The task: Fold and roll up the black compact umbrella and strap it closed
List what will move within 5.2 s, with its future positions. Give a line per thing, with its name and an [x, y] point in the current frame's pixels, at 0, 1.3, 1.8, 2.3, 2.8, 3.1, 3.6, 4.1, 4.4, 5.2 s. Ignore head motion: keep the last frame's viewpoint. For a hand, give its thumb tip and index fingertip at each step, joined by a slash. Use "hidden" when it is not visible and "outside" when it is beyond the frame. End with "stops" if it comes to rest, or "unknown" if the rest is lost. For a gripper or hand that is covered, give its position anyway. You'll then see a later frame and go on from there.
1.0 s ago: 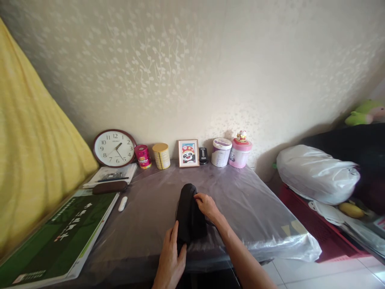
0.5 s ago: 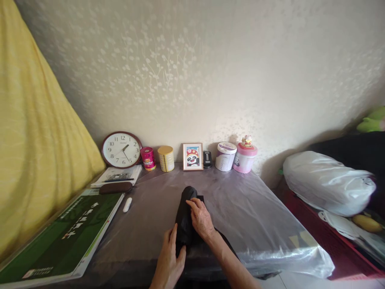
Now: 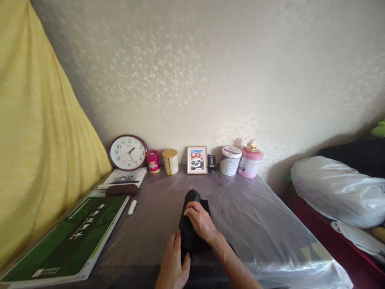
right hand: [189, 212]/[183, 215] [186, 200]/[182, 198] [212, 205]/[210, 205] [201, 215]/[201, 206] [195, 210]/[189, 207] [199, 212]/[192, 208] [198, 210]/[190, 207] [190, 210]/[185, 212] [186, 207]/[182, 210] [181, 218]/[176, 215]

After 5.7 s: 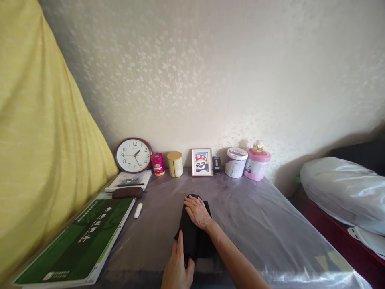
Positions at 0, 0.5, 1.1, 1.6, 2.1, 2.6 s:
right hand: [187, 208]/[183, 203] [208, 194]/[205, 193] [205, 212]/[200, 209] stops

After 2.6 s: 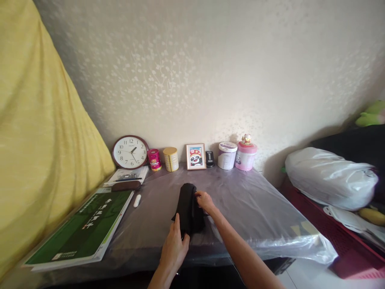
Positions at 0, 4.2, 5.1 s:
black compact umbrella: [188, 210] [200, 185] [206, 202]
right hand: [198, 198]/[193, 196] [197, 186]/[201, 184] [206, 190]/[205, 192]

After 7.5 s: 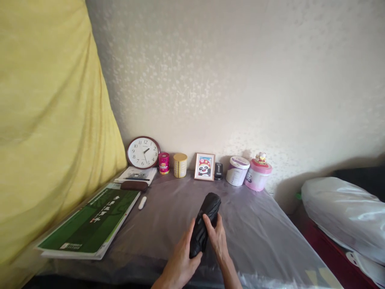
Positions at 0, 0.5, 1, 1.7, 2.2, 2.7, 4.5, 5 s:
black compact umbrella: [205, 223] [199, 230] [199, 229] [196, 231] [196, 231] [195, 233] [196, 216] [193, 222]
left hand: [198, 253]/[194, 220] [190, 258]/[196, 230] [189, 258]/[198, 234] [184, 268]/[188, 235] [176, 277]/[186, 238] [178, 269]/[182, 237] [173, 251]/[177, 245] [179, 257]/[180, 249]
right hand: [206, 216]/[211, 211] [204, 226]/[203, 225] [202, 228]/[202, 229] [200, 217]/[198, 218] [195, 227]/[189, 223] [224, 224]/[222, 221] unknown

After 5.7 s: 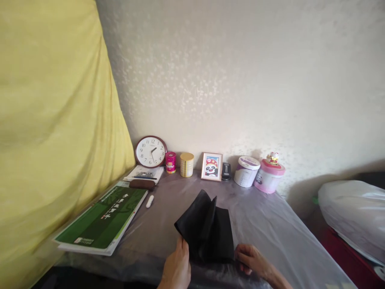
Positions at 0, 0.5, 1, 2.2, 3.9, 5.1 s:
black compact umbrella: [202, 227] [205, 230] [207, 230] stops
left hand: [182, 262]/[187, 236] [188, 264]/[190, 236] [188, 272]/[192, 235] [194, 277]/[204, 239] [190, 272]/[201, 236] [192, 275]/[200, 243]
right hand: [234, 254]/[238, 261] [231, 219]/[226, 215] [218, 216]/[210, 214] [198, 217]/[196, 219] unknown

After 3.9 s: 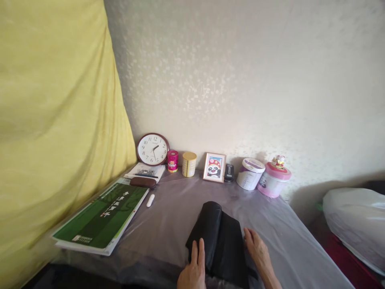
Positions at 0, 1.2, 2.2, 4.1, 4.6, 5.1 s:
left hand: [191, 277]/[203, 240] [193, 280]/[201, 247] [199, 271]/[206, 246] [197, 276]/[199, 238] stops

